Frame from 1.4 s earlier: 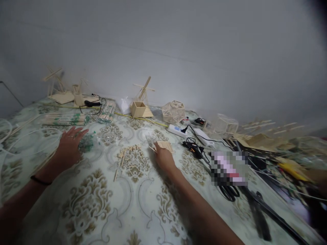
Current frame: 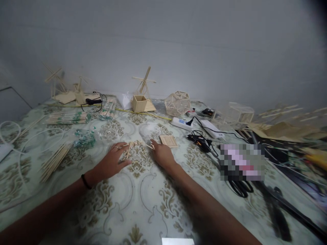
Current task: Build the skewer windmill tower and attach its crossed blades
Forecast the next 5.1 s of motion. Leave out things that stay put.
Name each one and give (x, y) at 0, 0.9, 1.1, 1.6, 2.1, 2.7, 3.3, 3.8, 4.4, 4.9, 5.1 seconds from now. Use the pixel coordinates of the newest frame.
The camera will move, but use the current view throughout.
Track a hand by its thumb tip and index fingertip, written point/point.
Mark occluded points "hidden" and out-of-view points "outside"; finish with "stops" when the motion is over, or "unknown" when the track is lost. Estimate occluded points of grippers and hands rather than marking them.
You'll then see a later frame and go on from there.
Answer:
bunch of cut wooden sticks: (151, 146) (182, 155) (184, 157) (191, 163) stops
pile of small wooden offcuts: (136, 147) (136, 147) (136, 147) (136, 147) (136, 147) (136, 147) (136, 147) (138, 149) (137, 153) (133, 153) (133, 150)
left hand: (130, 160)/(131, 146) (116, 143)/(119, 134) (103, 136)/(95, 124) (95, 142)/(98, 143) (95, 150)/(98, 151) (92, 148)/(96, 145) (131, 170)/(128, 148) (143, 167)/(136, 144) (138, 161)/(138, 140) (137, 157)/(133, 138) (134, 155)/(133, 143)
right hand: (154, 148)/(151, 140) (183, 157)/(182, 158) (183, 158)/(182, 158) (151, 151)/(147, 149) (146, 139)/(142, 138) (163, 155)/(164, 151) (150, 141)/(146, 135) (147, 146)/(142, 142) (141, 149)/(134, 147) (141, 151)/(136, 146) (144, 147)/(140, 144)

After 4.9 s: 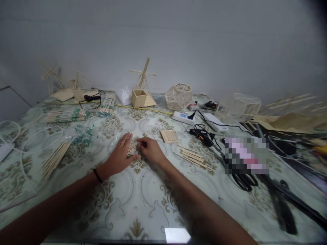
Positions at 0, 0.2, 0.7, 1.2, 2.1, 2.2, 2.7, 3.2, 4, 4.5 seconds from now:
left hand: (137, 153)/(133, 135) (134, 151)/(133, 139) (122, 158)/(129, 153) (128, 166)/(134, 154) (118, 156)/(123, 159) (118, 156)/(124, 159) (122, 161)/(128, 161) (124, 161)/(125, 164) (120, 159)/(125, 162) (115, 156)/(122, 156)
right hand: (141, 147)/(136, 142) (144, 142)/(140, 140) (140, 149)/(136, 150) (140, 141)/(135, 142) (135, 148)/(128, 149) (139, 144)/(133, 144) (161, 140)/(158, 134) (150, 131)/(147, 129) (161, 134)/(159, 135) (156, 130)/(156, 130)

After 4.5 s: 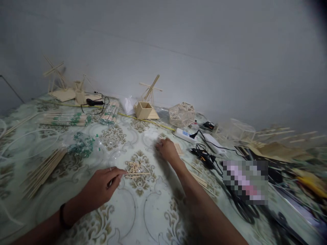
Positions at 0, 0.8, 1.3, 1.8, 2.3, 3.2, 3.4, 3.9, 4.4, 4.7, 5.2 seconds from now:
crumpled clear wrappers with green print: (83, 144) (89, 145) (93, 144) (90, 139) (94, 132) stops
clear plastic strip: hidden hidden hidden hidden hidden (153, 144) (152, 149) (145, 143) (152, 148) (145, 143) (144, 141)
left hand: (119, 173)/(126, 173) (93, 155)/(86, 165) (95, 157)/(92, 165) (95, 152)/(87, 156) (99, 156)/(95, 148) (103, 165)/(100, 147) stops
right hand: (158, 145)/(159, 145) (115, 158)/(112, 155) (103, 156)/(107, 157) (160, 141)/(160, 141) (158, 142)/(156, 141) (156, 146)/(153, 140) (156, 153)/(153, 146) (148, 145)/(145, 139) (156, 152)/(153, 145) (150, 146)/(146, 140) (148, 145)/(145, 139)

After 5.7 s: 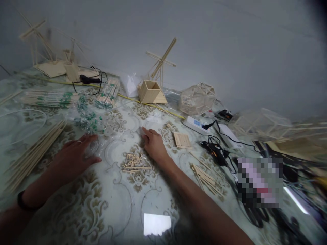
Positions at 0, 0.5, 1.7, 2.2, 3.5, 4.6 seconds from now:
clear plastic strip: (141, 131) (157, 129) (154, 142) (159, 142) (151, 148) (187, 191)
left hand: (97, 155)/(94, 137) (96, 156)/(95, 138) (97, 154)/(95, 137) (97, 155)/(96, 137) (106, 153)/(110, 149) (127, 166)/(135, 165)
right hand: (145, 138)/(140, 130) (162, 132)/(159, 125) (161, 146)/(157, 136) (164, 148)/(160, 139) (153, 150)/(152, 134) (196, 198)/(191, 190)

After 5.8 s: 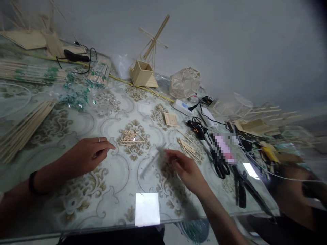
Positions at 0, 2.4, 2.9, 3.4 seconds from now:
clear plastic strip: (152, 162) (131, 171) (132, 186) (133, 170)
right hand: (170, 157)/(164, 152) (141, 184)/(135, 184) (145, 194)/(138, 189) (144, 177)/(138, 178)

